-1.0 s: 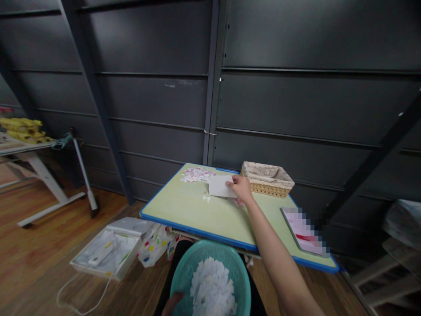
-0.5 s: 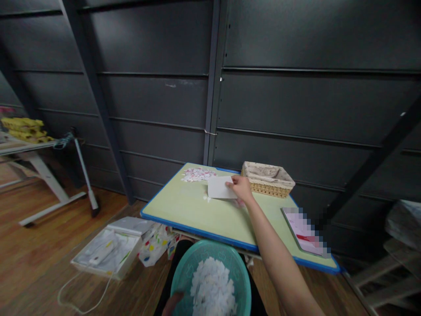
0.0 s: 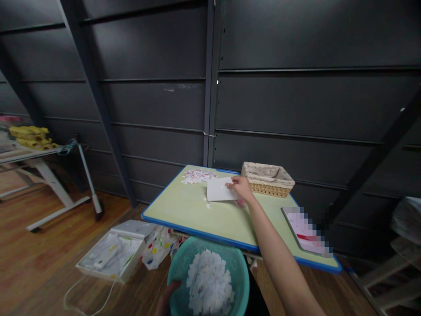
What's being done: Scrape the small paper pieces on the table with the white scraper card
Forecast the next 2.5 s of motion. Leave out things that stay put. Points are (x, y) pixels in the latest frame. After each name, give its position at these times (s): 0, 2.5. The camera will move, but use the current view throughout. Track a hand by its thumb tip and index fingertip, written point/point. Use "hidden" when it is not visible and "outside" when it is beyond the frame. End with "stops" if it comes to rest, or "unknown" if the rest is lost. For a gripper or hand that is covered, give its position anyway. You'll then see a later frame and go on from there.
white scraper card: (220, 190) (220, 199)
small white paper scraps: (207, 204) (205, 221)
right hand: (227, 185)/(226, 186) (227, 195)/(232, 193)

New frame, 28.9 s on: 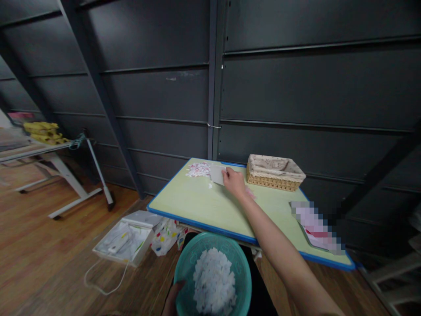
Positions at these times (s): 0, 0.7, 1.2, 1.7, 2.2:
white scraper card: (218, 174) (220, 177) (219, 179) (218, 182) (215, 181)
teal plastic basket of paper scraps: hidden hidden (211, 272) (204, 265) (204, 266)
small white paper scraps: (210, 185) (209, 187) (207, 191) (202, 195) (201, 197)

